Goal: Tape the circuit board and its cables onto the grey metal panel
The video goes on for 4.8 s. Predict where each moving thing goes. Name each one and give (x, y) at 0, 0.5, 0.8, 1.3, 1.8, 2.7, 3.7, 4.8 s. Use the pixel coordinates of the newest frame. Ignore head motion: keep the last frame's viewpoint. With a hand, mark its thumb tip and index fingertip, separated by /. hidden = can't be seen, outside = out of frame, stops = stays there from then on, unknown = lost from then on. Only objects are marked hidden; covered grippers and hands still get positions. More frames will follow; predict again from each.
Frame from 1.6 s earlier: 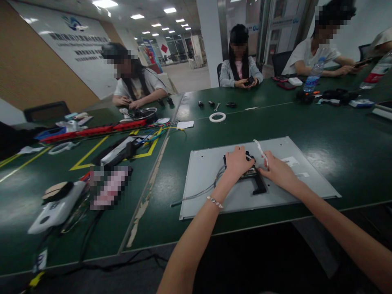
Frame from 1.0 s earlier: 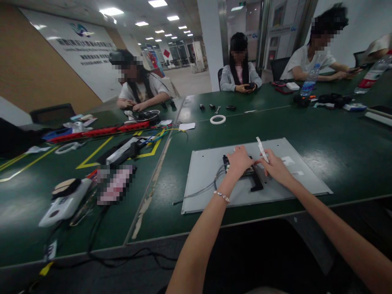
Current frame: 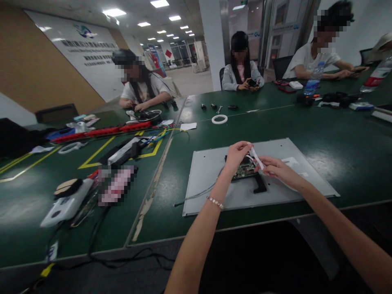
white tape strip: (255, 156) (248, 150) (236, 150) (221, 174) (222, 178) (221, 176) (218, 174) (220, 173)
white tape strip: (262, 166) (261, 152) (268, 149) (265, 150) (261, 152) (259, 153) hidden hidden
left hand: (252, 145)/(253, 147) (240, 139)/(242, 139) (228, 139)/(228, 141) (216, 163)/(216, 165) (215, 171)/(217, 169) (218, 189)/(215, 175) (206, 183)/(217, 178) (216, 181)/(223, 172)
right hand: (263, 170)/(254, 163) (264, 159)/(258, 157) (270, 156)/(267, 146) (266, 162)/(259, 159) (263, 166)/(255, 161) (261, 169)/(253, 163) (230, 185)/(231, 186) (227, 187)/(226, 187)

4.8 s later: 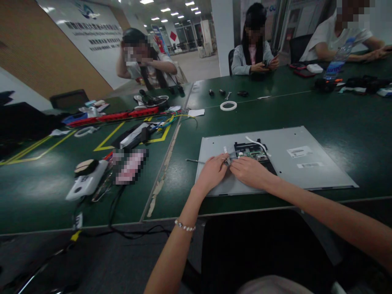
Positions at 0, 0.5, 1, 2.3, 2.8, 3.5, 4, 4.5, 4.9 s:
white tape strip: hidden hidden (291, 155) (279, 164) (274, 161) (269, 164) (268, 164) (269, 164) (272, 165)
left hand: (224, 165)/(231, 157) (229, 163)/(226, 146) (237, 166)/(234, 149) (278, 183)/(274, 169) (278, 184)/(268, 165) stops
right hand: (235, 172)/(234, 171) (239, 187)/(232, 179) (296, 159)/(293, 157) (276, 163)/(275, 163) (279, 159)/(278, 159) (280, 167)/(273, 163) (280, 183)/(273, 166) (282, 181)/(277, 168) (282, 159)/(276, 152)

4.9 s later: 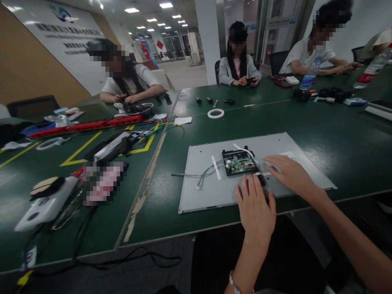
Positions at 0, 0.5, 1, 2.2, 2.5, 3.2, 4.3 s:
right hand: (269, 167)/(264, 160) (266, 164)/(257, 163) (269, 161)/(262, 158) (265, 168)/(255, 160) stops

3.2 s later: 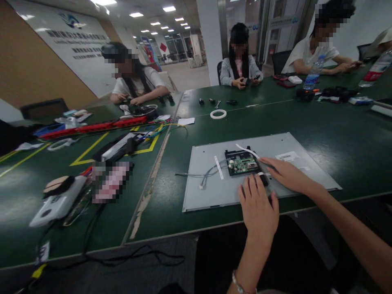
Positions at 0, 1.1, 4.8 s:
left hand: (271, 194)/(259, 176) (266, 196)/(261, 179) (269, 195)/(266, 187)

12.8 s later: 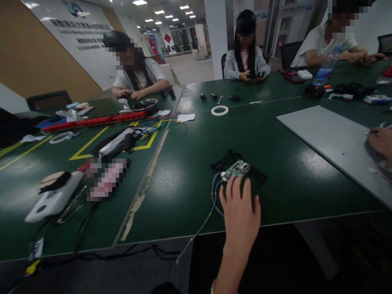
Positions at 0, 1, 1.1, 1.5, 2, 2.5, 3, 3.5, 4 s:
grey metal panel: (346, 147) (314, 157) (311, 158) (304, 160) (287, 162) (282, 164) (286, 167) (284, 167) (260, 168)
left hand: (252, 197)/(250, 181) (248, 178)/(241, 170) (245, 178)/(241, 171) (239, 179)/(237, 172) (242, 177)/(243, 175) (240, 180)/(241, 176) (240, 181)/(242, 176) (240, 179)/(241, 175) (245, 177)/(247, 173)
right hand: (369, 138)/(368, 136) (310, 132)/(304, 127) (306, 132)/(299, 127) (299, 132)/(292, 128) (285, 134)/(277, 130) (285, 131)/(278, 127) unknown

